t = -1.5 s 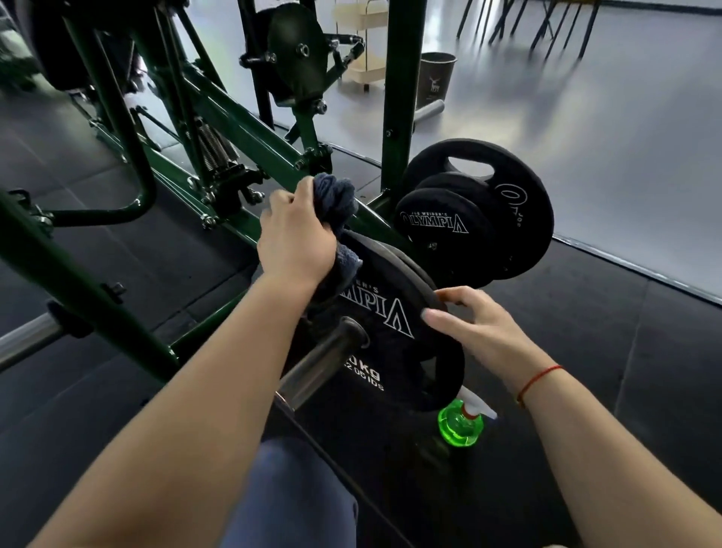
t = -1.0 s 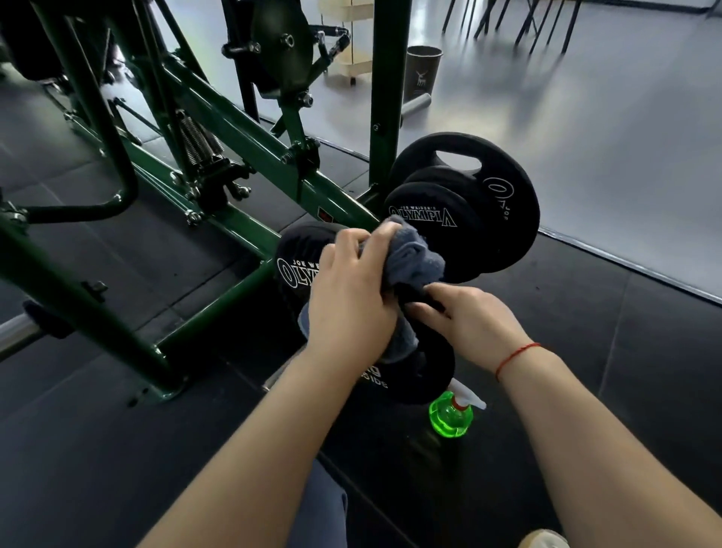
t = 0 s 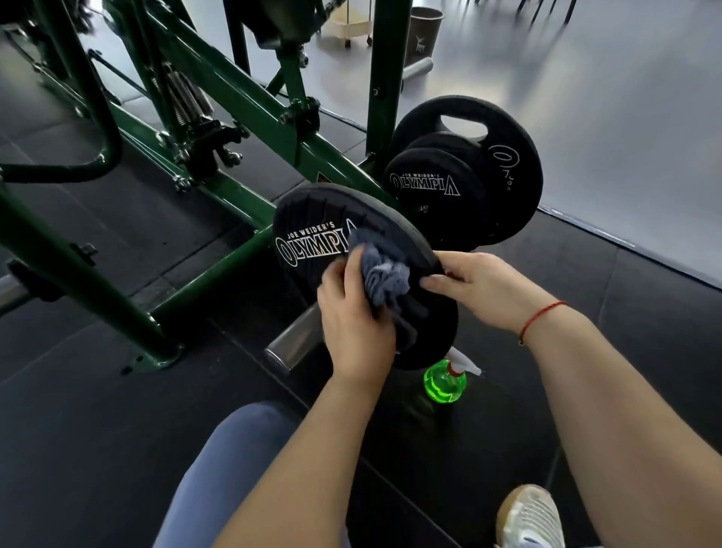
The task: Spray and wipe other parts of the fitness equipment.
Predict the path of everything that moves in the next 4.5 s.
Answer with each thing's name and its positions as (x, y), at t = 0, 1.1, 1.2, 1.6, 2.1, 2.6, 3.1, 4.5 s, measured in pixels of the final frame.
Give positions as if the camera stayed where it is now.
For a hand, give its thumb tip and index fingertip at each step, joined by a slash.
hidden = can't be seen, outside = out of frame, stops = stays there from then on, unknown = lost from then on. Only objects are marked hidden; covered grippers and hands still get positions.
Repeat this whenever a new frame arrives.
blue-gray cleaning cloth: (385, 282) (370, 302) (354, 283) (368, 290) (398, 329) (446, 298) (409, 367) (356, 327)
black 10 kg Olympia weight plate: (363, 277) (363, 275) (363, 273) (359, 272) (353, 279) (342, 271) (350, 276) (390, 287)
left hand: (371, 306)/(358, 253) (381, 311)/(337, 290) (359, 293)/(316, 267) (372, 311)/(336, 282) (410, 343)/(370, 316) (448, 327)/(412, 275) (405, 368)/(372, 353) (372, 325)/(340, 345)
right hand: (420, 280)/(412, 273) (425, 248)/(411, 250) (425, 249)/(411, 251) (426, 250)/(410, 262) (430, 247)/(427, 254) (462, 239)/(461, 275) (450, 278)/(444, 273) (452, 290)/(446, 280)

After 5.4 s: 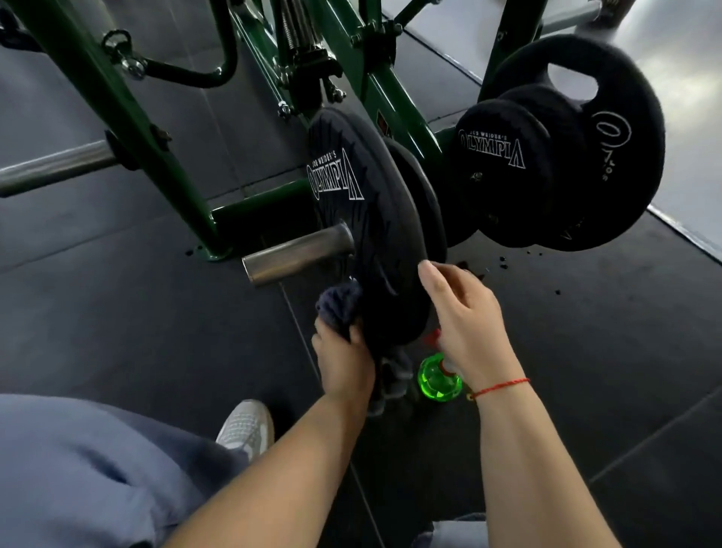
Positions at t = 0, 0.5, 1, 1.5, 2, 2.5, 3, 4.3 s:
blue-gray cleaning cloth: (343, 308) (366, 310) (333, 313) (360, 245) (355, 280) (353, 278) (372, 261) (352, 280)
black 10 kg Olympia weight plate: (363, 232) (361, 222) (357, 222) (341, 202) (337, 208) (336, 213) stops
left hand: (353, 317)/(332, 306) (374, 314)/(350, 298) (344, 317)/(326, 318) (368, 261)/(347, 238) (353, 299)/(333, 272) (355, 290)/(345, 280) (370, 285)/(346, 246) (360, 289)/(335, 276)
right hand: (423, 263)/(413, 283) (423, 290)/(411, 287) (398, 292)/(409, 293) (380, 199)/(400, 209) (382, 191)/(409, 161) (376, 174)/(394, 147) (382, 131)/(364, 136) (402, 194)/(414, 183)

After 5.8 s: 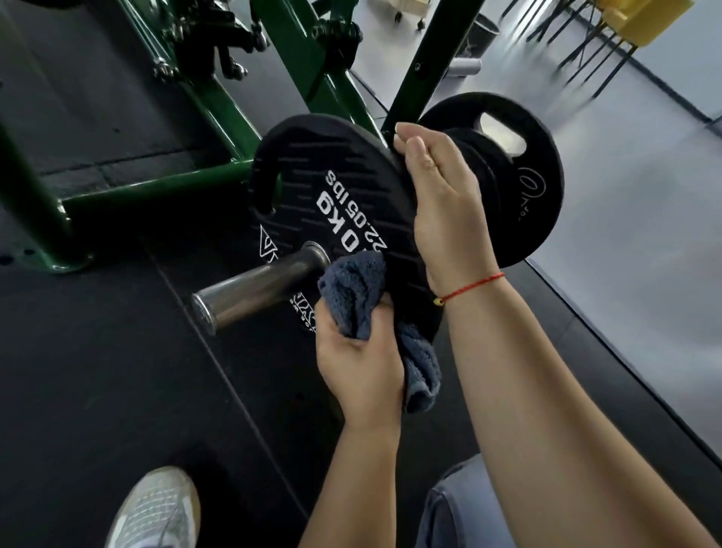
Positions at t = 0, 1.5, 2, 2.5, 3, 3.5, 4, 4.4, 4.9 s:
blue-gray cleaning cloth: (361, 294) (287, 340) (322, 317) (358, 249) (415, 258) (368, 264) (398, 222) (223, 214) outside
green spray bottle: (393, 393) (393, 393) (393, 393) (393, 393) (393, 393) (393, 393) (379, 423) (337, 460) (115, 386)
black 10 kg Olympia weight plate: (336, 240) (339, 245) (337, 245) (338, 245) (352, 264) (337, 261) stops
left hand: (380, 297)/(363, 280) (297, 348)/(275, 335) (335, 327)/(315, 306) (376, 264)/(345, 232) (422, 250)/(427, 220) (385, 216)/(351, 192) (416, 179)/(416, 156) (249, 145)/(230, 116) outside
right hand: (415, 145)/(395, 135) (412, 232)/(425, 194) (411, 228)/(425, 192) (408, 233)/(418, 195) (425, 243)/(419, 209) (406, 366)/(418, 364) (381, 395)/(374, 389) (333, 420)/(341, 419) (55, 188)/(142, 258)

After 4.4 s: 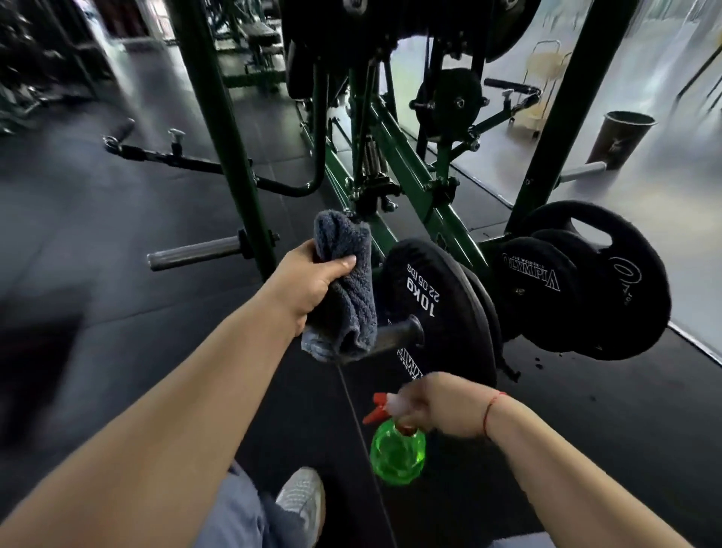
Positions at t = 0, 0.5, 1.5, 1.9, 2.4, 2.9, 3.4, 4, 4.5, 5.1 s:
blue-gray cleaning cloth: (344, 288) (220, 293) (223, 268) (239, 283) (241, 296) (232, 294) (235, 297) (252, 278) (260, 264) (269, 264)
green spray bottle: (397, 446) (303, 347) (275, 347) (275, 342) (252, 319) (234, 300) (254, 331) (257, 346) stops
left hand: (355, 261)/(351, 250) (225, 256)/(219, 251) (218, 270)/(217, 264) (231, 285)/(233, 280) (232, 299)/(237, 295) (229, 293)/(233, 284) (238, 296)/(237, 284) (255, 278)/(242, 264) (217, 222)/(240, 241) (234, 229)/(237, 238)
right hand: (397, 417)/(405, 423) (295, 279)/(314, 305) (267, 336)/(284, 329) (268, 341)/(282, 312) (255, 306)/(273, 294) (241, 272)/(249, 283) (249, 322)/(266, 310) (270, 296)/(271, 288) (238, 270)/(286, 256) (265, 262)/(288, 250)

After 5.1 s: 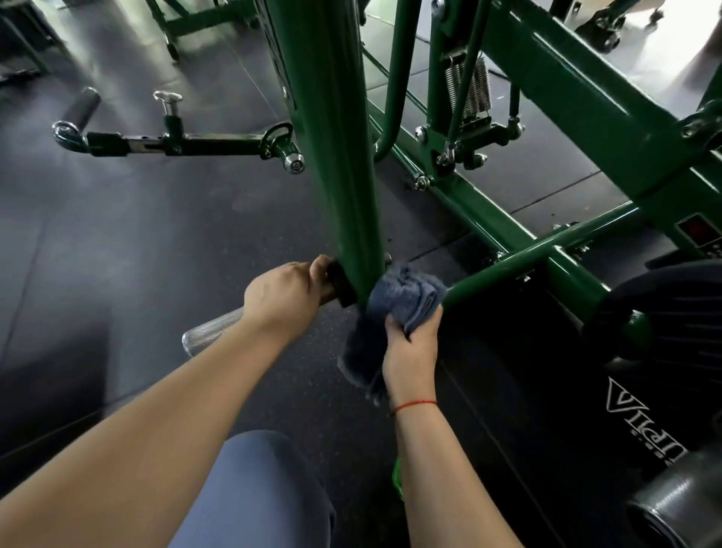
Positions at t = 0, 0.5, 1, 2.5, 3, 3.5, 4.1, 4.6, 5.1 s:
blue-gray cleaning cloth: (393, 314) (398, 283) (398, 344) (354, 346) (374, 326) (395, 304) (381, 353) (390, 339) (399, 324)
left hand: (319, 262)/(320, 271) (309, 266)/(306, 279) stops
right hand: (386, 313)/(418, 284) (405, 269)/(407, 238) (409, 320)/(405, 307) (343, 331)/(336, 320) unknown

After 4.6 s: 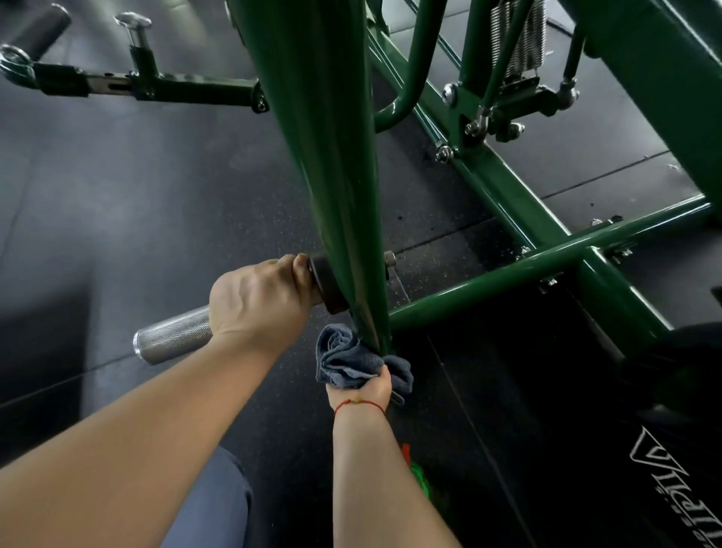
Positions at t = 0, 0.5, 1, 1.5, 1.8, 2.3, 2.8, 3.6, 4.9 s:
blue-gray cleaning cloth: (387, 341) (399, 326) (491, 256) (403, 290) (411, 289) (511, 283) (424, 335) (423, 374) (281, 380)
green spray bottle: (416, 477) (416, 477) (416, 477) (416, 477) (416, 477) (416, 477) (416, 477) (412, 505) outside
left hand: (291, 252)/(287, 284) (295, 255)/(290, 277) (293, 251)/(289, 279) (297, 258)/(288, 281) (296, 250)/(289, 278) (295, 249)/(292, 283) (307, 300)/(303, 270) (441, 516)/(431, 433) (208, 390)/(198, 450)

